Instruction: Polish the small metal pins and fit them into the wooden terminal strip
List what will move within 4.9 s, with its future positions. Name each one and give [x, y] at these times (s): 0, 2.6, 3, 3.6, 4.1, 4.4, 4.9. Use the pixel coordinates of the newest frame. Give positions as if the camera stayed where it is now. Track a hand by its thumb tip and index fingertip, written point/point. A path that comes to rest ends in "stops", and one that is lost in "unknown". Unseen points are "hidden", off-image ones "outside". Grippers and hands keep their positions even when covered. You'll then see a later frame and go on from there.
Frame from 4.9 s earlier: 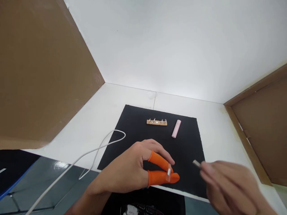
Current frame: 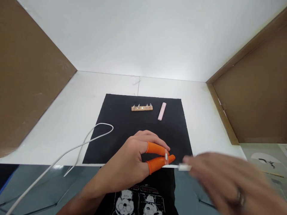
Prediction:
thin white polishing file: [185, 168] [183, 157] [178, 171] [187, 152] [172, 196] [185, 151] [172, 191]
right hand: [197, 171]/[184, 170] [195, 163]/[184, 159] [193, 174]/[181, 173] [195, 158]/[187, 155] [193, 176]/[181, 178] [197, 159]/[188, 159] [193, 177]/[181, 179]

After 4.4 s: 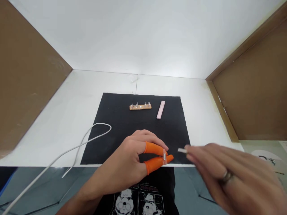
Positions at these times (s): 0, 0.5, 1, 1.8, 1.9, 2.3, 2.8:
small metal pin with shiny tip: [165, 158] [164, 157] [164, 156] [163, 156] [163, 156] [159, 153] [158, 153]
thin white polishing file: [183, 151] [170, 194] [172, 193] [171, 193] [171, 193] [171, 193] [171, 171]
left hand: [166, 159]/[168, 163] [167, 158]/[168, 161] [167, 158]/[168, 162] [165, 156]/[166, 161] [166, 157]/[166, 162] [162, 155]/[162, 159] [161, 154]/[162, 158]
right hand: [196, 160]/[187, 160] [192, 180]/[180, 181] [190, 178]/[178, 177] unknown

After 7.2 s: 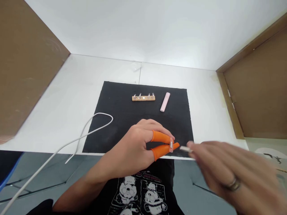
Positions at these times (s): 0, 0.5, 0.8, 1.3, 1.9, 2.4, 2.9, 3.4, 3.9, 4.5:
thin white polishing file: [186, 149] [177, 166] [202, 126] [195, 136] [175, 163] [176, 174] [185, 161] [186, 147] [190, 144] [180, 160]
left hand: [171, 147]/[175, 150] [171, 146]/[175, 149] [169, 147]/[174, 150] [170, 147]/[175, 150] [173, 149]/[177, 150] [173, 146]/[176, 149] [173, 147]/[175, 149] [173, 148]/[176, 150] [173, 151]/[176, 153] [172, 153]/[175, 156]
right hand: [204, 159]/[193, 153] [200, 160]/[188, 158] [206, 132]/[204, 128] [200, 138]/[196, 136] [190, 159]/[179, 157] [198, 169]/[184, 167] [204, 158]/[192, 158] [198, 149]/[190, 149] [201, 151]/[189, 147] [182, 179]/[183, 155]

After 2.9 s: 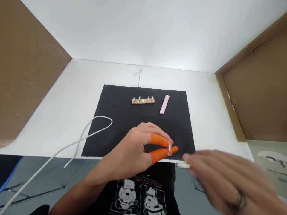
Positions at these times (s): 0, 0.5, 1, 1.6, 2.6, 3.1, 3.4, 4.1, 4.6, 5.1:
small metal pin with shiny tip: [170, 149] [171, 150] [170, 154] [168, 154] [168, 150] [168, 149] [168, 148] [167, 151] [168, 150] [162, 132]
thin white polishing file: [183, 165] [185, 151] [188, 148] [178, 165] [179, 161] [184, 138] [174, 172] [182, 154] [174, 178] [173, 163]
left hand: [171, 151]/[173, 153] [171, 152]/[175, 154] [171, 155]/[174, 157] [170, 157]/[173, 160] [169, 152]/[172, 154] [169, 152]/[172, 154] [169, 151]/[171, 152] [168, 152]/[170, 155] [169, 152]/[170, 155] [161, 132]/[162, 135]
right hand: [202, 163]/[190, 162] [197, 153]/[188, 153] [199, 155]/[187, 151] [180, 185]/[181, 159] [193, 160]/[183, 159] [192, 143]/[186, 143] [190, 168]/[178, 168] [194, 155]/[185, 153] [190, 175]/[180, 172] [183, 157]/[176, 159]

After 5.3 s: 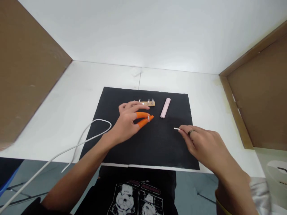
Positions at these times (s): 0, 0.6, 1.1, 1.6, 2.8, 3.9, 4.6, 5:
small metal pin with shiny tip: [148, 118] [145, 103] [144, 104] [143, 102] stops
small metal pin with shiny tip: [149, 100] [149, 100] [149, 100] [149, 100] [149, 100] [149, 103] [145, 107] [137, 124]
thin white polishing file: [178, 129] [173, 121] [170, 120] [169, 119] [160, 123] [159, 135] [161, 134] [161, 139]
left hand: [148, 118]/[148, 119] [144, 105]/[145, 106] [144, 106]/[144, 105] [143, 103]/[145, 102] [148, 104]/[148, 102] [150, 103]/[147, 107] [147, 108]/[146, 108] [140, 126]/[140, 123]
right hand: [183, 130]/[182, 135] [176, 120]/[175, 124] [173, 119]/[172, 121] [172, 118]/[171, 121] [162, 122]/[160, 127] [162, 133]/[160, 140] [164, 133]/[161, 139] [164, 137]/[161, 142]

